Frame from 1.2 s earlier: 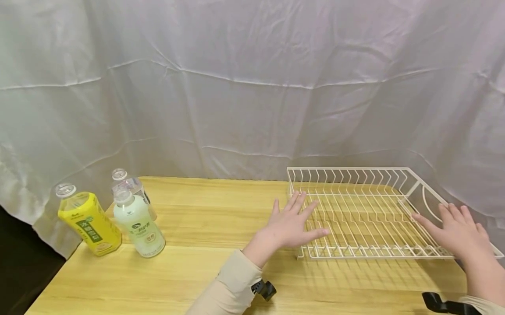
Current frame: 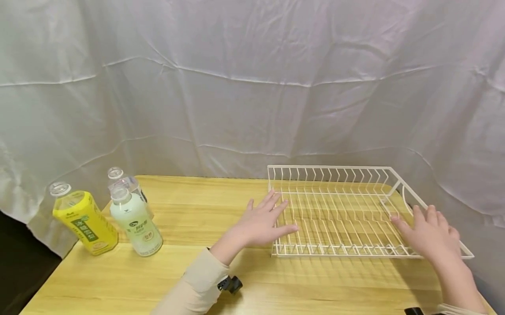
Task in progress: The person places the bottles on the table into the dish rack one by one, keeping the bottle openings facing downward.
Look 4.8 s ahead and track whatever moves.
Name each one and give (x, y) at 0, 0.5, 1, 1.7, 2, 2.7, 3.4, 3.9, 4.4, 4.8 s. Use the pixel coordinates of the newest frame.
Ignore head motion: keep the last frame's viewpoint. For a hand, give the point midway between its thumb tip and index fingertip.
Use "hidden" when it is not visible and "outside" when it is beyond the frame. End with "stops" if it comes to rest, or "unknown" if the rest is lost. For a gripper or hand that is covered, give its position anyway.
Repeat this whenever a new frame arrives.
white wire dish rack: (342, 212) (315, 214) (295, 215) (275, 212) stops
left hand: (295, 212) (264, 209) (239, 208) (215, 206) (205, 218) (158, 242) (119, 227) (150, 237) (153, 239) (154, 240)
right hand: (408, 210) (381, 216) (364, 219) (339, 214) (338, 213) unknown

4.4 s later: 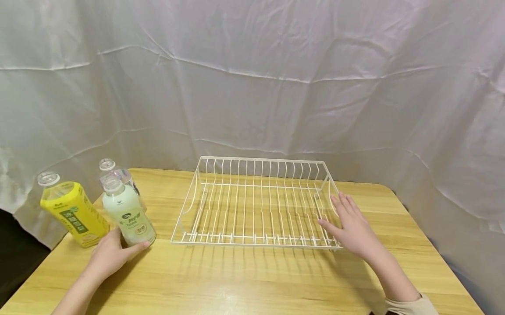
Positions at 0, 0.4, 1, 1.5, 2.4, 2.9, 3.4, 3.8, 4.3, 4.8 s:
pale green bottle: (128, 213) (130, 213) (142, 208) (159, 197) (204, 207) (226, 205) (239, 211) (248, 216) (253, 219) (258, 209)
left hand: (144, 232) (145, 233) (147, 229) (150, 218) (173, 218) (189, 212) (202, 215) (211, 216) (215, 215) (207, 205)

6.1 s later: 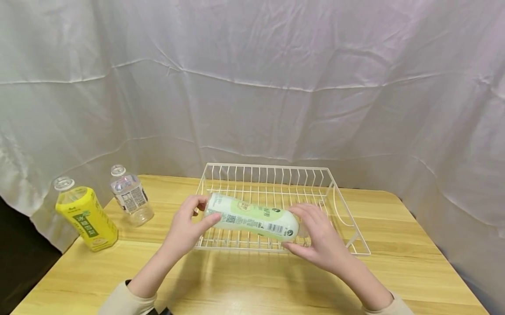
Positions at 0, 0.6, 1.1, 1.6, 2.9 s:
pale green bottle: (254, 218) (240, 210) (229, 208) (249, 189) (298, 181)
left hand: (218, 211) (207, 203) (203, 200) (234, 178) (301, 155)
right hand: (287, 227) (335, 195) (337, 204) stops

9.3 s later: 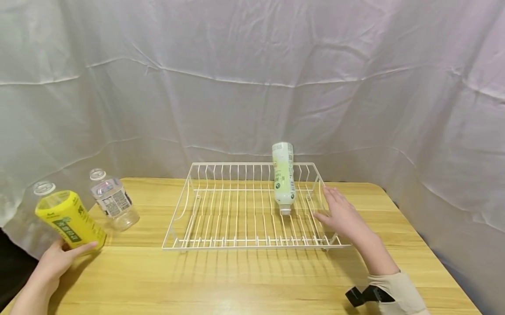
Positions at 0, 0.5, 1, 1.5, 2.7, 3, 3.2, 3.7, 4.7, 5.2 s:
yellow bottle: (69, 220) (66, 216) (70, 200) (113, 194) (207, 196) (224, 193) (233, 194) (252, 212) (254, 208) (249, 208)
left hand: (94, 233) (94, 232) (91, 223) (112, 214) (178, 203) (194, 197) (204, 196) (222, 207) (222, 198) (219, 197)

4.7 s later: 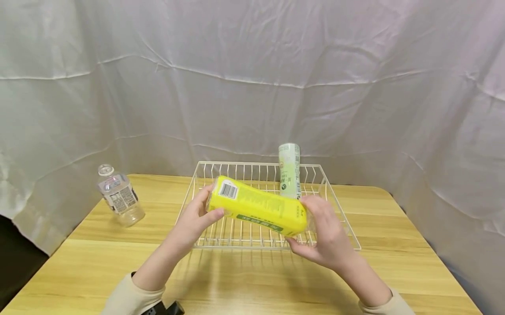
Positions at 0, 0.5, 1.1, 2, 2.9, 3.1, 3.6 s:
yellow bottle: (261, 207) (256, 208) (230, 189) (225, 186) (250, 181) (250, 179) (255, 176)
left hand: (228, 197) (225, 196) (199, 182) (215, 174) (248, 161) (247, 155) (253, 146)
right hand: (297, 218) (292, 219) (321, 188) (322, 199) (321, 200) unknown

